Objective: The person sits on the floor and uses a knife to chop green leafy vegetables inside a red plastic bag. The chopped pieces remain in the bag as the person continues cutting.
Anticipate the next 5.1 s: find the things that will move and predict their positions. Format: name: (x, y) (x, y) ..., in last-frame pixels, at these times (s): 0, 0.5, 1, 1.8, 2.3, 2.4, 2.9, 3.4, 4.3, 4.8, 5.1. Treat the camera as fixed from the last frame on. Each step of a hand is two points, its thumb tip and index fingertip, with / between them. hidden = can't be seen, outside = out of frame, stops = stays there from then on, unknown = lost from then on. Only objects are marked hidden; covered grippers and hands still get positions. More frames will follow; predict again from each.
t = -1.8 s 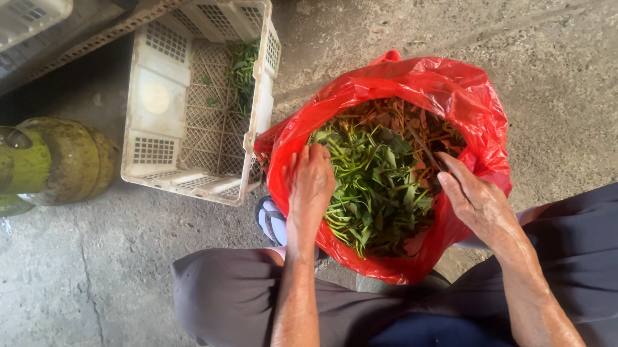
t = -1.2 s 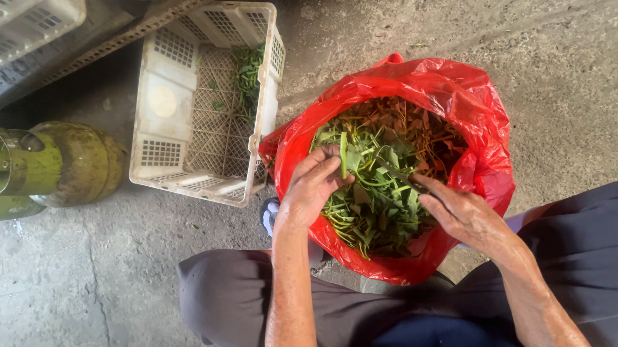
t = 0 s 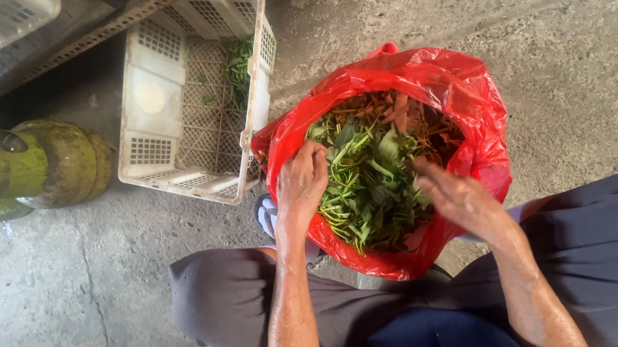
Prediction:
kitchen knife: (415, 170) (428, 160) (426, 174) (447, 217) (448, 216) (448, 216) (455, 205) (449, 215) (428, 216) stops
green vegetable stem: hidden hidden hidden (410, 201) (410, 202) (411, 203) (417, 191) (413, 193) (408, 195) stops
left hand: (320, 150)/(322, 152) (317, 176)/(313, 173) (340, 190)/(334, 189) (401, 202)/(397, 195) (395, 207)/(396, 193) (395, 208)/(397, 192) (370, 189)/(389, 180) (375, 191)/(392, 177) (399, 201)/(406, 211) (389, 198)/(407, 207) (392, 202)/(408, 209)
right hand: (423, 185)/(419, 162) (432, 170)/(437, 149) (436, 187)/(419, 164) (468, 222)/(424, 199) (463, 222)/(429, 194) (456, 219)/(425, 194) (474, 207)/(431, 190) (462, 224)/(437, 200) (440, 230)/(430, 188) (440, 226)/(429, 183) (441, 231)/(425, 190)

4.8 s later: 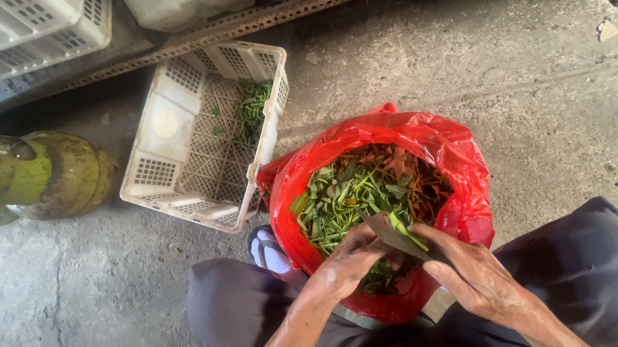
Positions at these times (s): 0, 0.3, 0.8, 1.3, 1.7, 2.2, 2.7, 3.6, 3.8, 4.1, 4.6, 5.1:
kitchen knife: (422, 254) (423, 258) (413, 252) (422, 243) (424, 228) (422, 229) (424, 222) (447, 211) stops
green vegetable stem: (408, 233) (404, 236) (407, 243) (399, 255) (338, 222) hidden hidden hidden hidden hidden hidden hidden
left hand: (392, 235)/(406, 245) (393, 240)/(406, 248) (396, 253)/(394, 252) (390, 251)/(385, 253) (331, 224)/(327, 226) (331, 209)/(327, 211) (394, 275)/(402, 264) (317, 204)/(326, 166) (321, 196)/(328, 170) (320, 198)/(324, 178) (342, 198)/(339, 184) (405, 268)/(408, 252)
right hand: (431, 266)/(421, 227) (431, 271)/(418, 233) (422, 261)/(406, 234) (423, 247)/(408, 230) (428, 244)/(426, 205) (430, 245)/(430, 216) (436, 240)/(433, 208) (456, 229)/(456, 201) (456, 232)/(455, 202) (456, 225)/(457, 198) stops

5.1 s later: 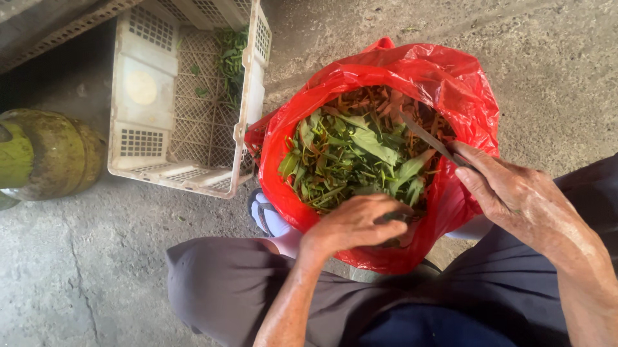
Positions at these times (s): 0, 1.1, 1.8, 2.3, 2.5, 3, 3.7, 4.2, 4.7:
kitchen knife: (451, 157) (427, 152) (387, 180) (441, 206) (457, 191) (461, 183) (470, 170) (474, 160) (477, 156)
red plastic bag: (377, 156) (377, 156) (377, 156) (362, 190) (361, 182) (371, 172) stops
pile of chopped leafy greens: (365, 157) (364, 165) (376, 164) (362, 186) (362, 186) (357, 181) (349, 182) (358, 177) (359, 177)
left hand: (402, 223)/(407, 206) (350, 163)/(349, 141) (341, 121)/(341, 108) (361, 82)/(375, 92) (361, 96)/(362, 71) (358, 108)/(359, 106) (382, 172)/(374, 153) (366, 190)/(360, 166) (387, 144)/(375, 118)
right hand: (461, 174)/(460, 145) (437, 172)/(435, 146) (396, 192)/(392, 166) (421, 168)/(426, 153) (447, 157)/(443, 149) (384, 205)/(379, 179) (482, 195)/(477, 159) (483, 181)/(483, 148) (484, 176)/(483, 141)

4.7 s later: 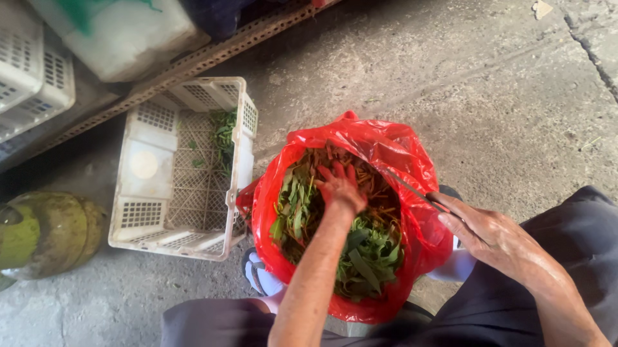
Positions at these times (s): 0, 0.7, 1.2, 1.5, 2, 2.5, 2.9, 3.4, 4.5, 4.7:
kitchen knife: (432, 202) (432, 208) (427, 209) (421, 212) (406, 287) (418, 269) (399, 236) hidden (356, 221) (355, 214)
pile of chopped leafy greens: (343, 225) (339, 232) (345, 231) (344, 227) (334, 220) (335, 220) (335, 220) (355, 217) (348, 217) (345, 223)
left hand: (364, 193)/(352, 170) (360, 188)/(352, 165) (340, 183)/(336, 167) (319, 177)/(319, 168) (295, 167)/(296, 165) (287, 173)/(294, 173) (290, 169)/(296, 168) (340, 181)/(341, 171) (337, 191)/(334, 180) (324, 197)/(307, 181)
right hand: (439, 221)/(435, 189) (444, 231)/(439, 194) (435, 227)/(432, 194) (433, 230)/(427, 198) (379, 266)/(377, 254) (387, 259)/(378, 247) (373, 218)/(374, 211) (400, 189)/(399, 172) (350, 227)/(354, 207) (351, 217)/(345, 211)

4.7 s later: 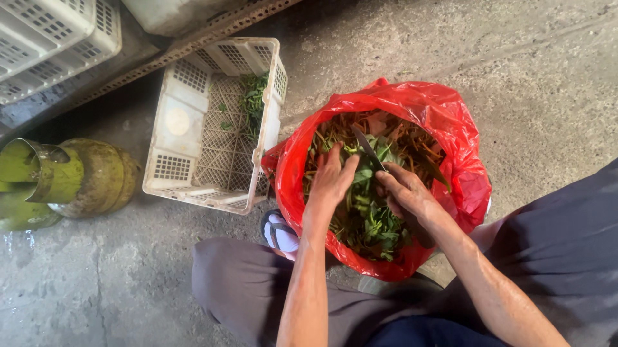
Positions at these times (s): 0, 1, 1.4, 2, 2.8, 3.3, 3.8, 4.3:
kitchen knife: (385, 173) (403, 168) (432, 166) (422, 208) (427, 192) (431, 196) (429, 201) (431, 205)
left hand: (353, 158)/(337, 142) (362, 200)/(358, 197) (352, 191)/(347, 190) (329, 178)/(328, 177) (349, 199)/(343, 199) (374, 168)/(366, 160) (376, 185)/(375, 189) (372, 193)/(380, 196)
right hand: (381, 175)/(374, 172) (398, 164)/(391, 154) (428, 168)/(432, 146) (427, 225)/(423, 197) (425, 204)/(425, 186) (432, 206)/(423, 189) (429, 197)/(416, 183) (433, 199)/(420, 186)

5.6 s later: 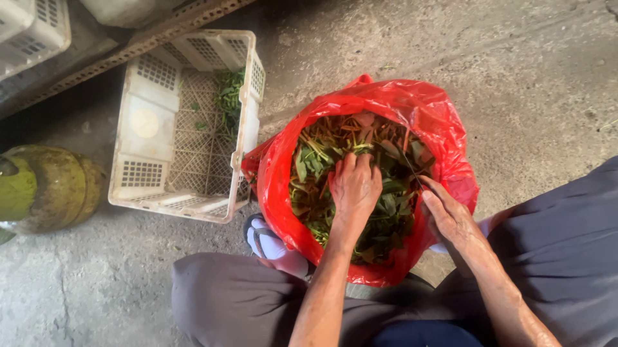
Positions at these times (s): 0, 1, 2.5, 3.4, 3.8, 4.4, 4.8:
kitchen knife: (425, 191) (394, 201) (400, 164) (384, 195) (383, 184) stops
green vegetable stem: hidden hidden hidden (350, 162) (362, 163) (362, 159) (369, 165)
left hand: (375, 169)/(369, 162) (322, 190)/(327, 192) (339, 167)/(329, 165) (340, 168)/(345, 162) (354, 168)/(367, 165) (360, 166)/(363, 178) (365, 169)/(377, 166)
right hand: (427, 194)/(421, 179) (405, 219)/(400, 190) (408, 179)/(401, 146) (390, 205)/(380, 175) (388, 194)/(383, 166) (390, 197)/(386, 167) (390, 192)/(382, 156)

